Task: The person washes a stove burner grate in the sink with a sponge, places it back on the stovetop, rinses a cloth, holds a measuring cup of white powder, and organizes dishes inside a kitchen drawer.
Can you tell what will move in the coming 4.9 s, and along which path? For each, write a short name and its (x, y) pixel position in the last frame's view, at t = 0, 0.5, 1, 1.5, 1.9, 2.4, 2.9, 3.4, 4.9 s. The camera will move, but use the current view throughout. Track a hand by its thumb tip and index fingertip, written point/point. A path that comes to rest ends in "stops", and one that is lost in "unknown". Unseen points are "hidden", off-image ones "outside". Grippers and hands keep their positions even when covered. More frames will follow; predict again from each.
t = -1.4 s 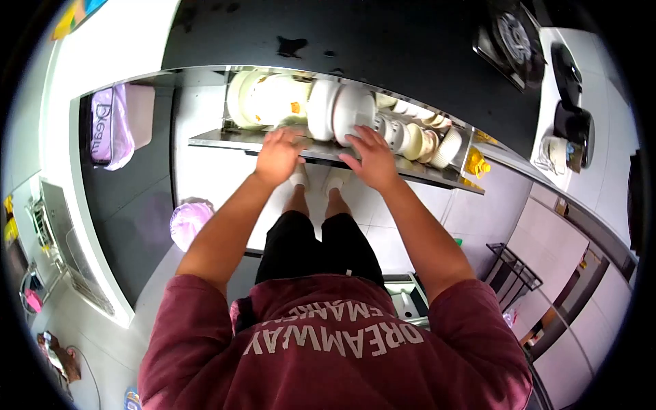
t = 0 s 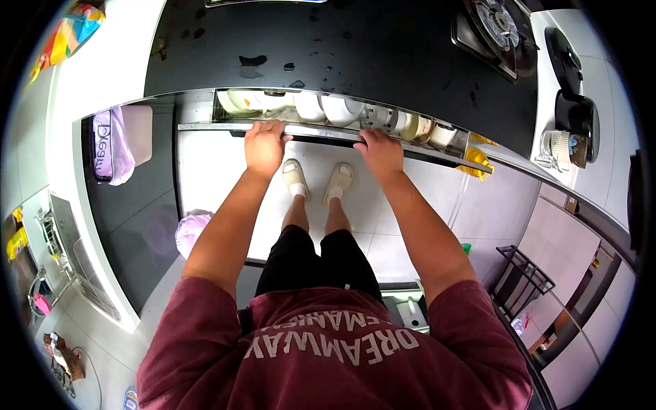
pull-out dish rack drawer: (330, 127) (328, 131) (328, 148) (328, 148) (328, 148) (328, 148) (333, 129) (334, 126) (322, 155)
shallow white round dish: (310, 106) (310, 106) (301, 128) (301, 125) (302, 122) (308, 117) (308, 117) (308, 117) (325, 121)
left hand: (289, 136)/(284, 123) (288, 151)/(283, 138) (290, 141)/(280, 141) (293, 106)/(293, 117) (291, 109)/(292, 118) (309, 157)/(301, 143) (320, 153)/(316, 136) (321, 147)/(313, 130) (334, 122)/(327, 113)
right hand: (356, 146)/(365, 136) (355, 162)/(364, 152) (311, 145)/(307, 118) (313, 141)/(303, 116) (314, 140)/(301, 115) (320, 143)/(312, 120) (333, 141)/(330, 128) (333, 135)/(339, 133) (346, 133)/(352, 101)

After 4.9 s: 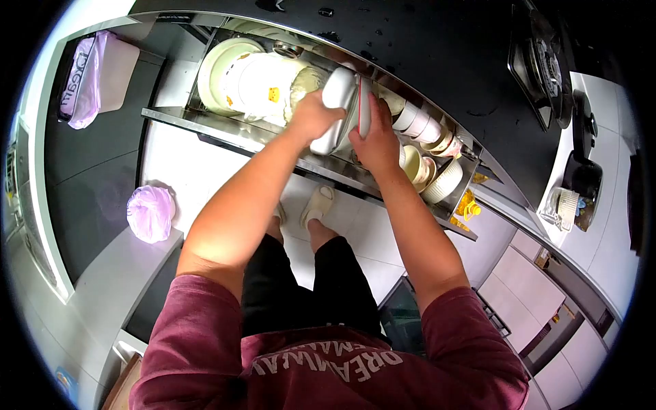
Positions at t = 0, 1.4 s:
pull-out dish rack drawer: (318, 150) (341, 145)
left hand: (345, 113)/(338, 102) (306, 152)/(304, 130)
right hand: (355, 130)/(374, 94) (356, 179)/(366, 168)

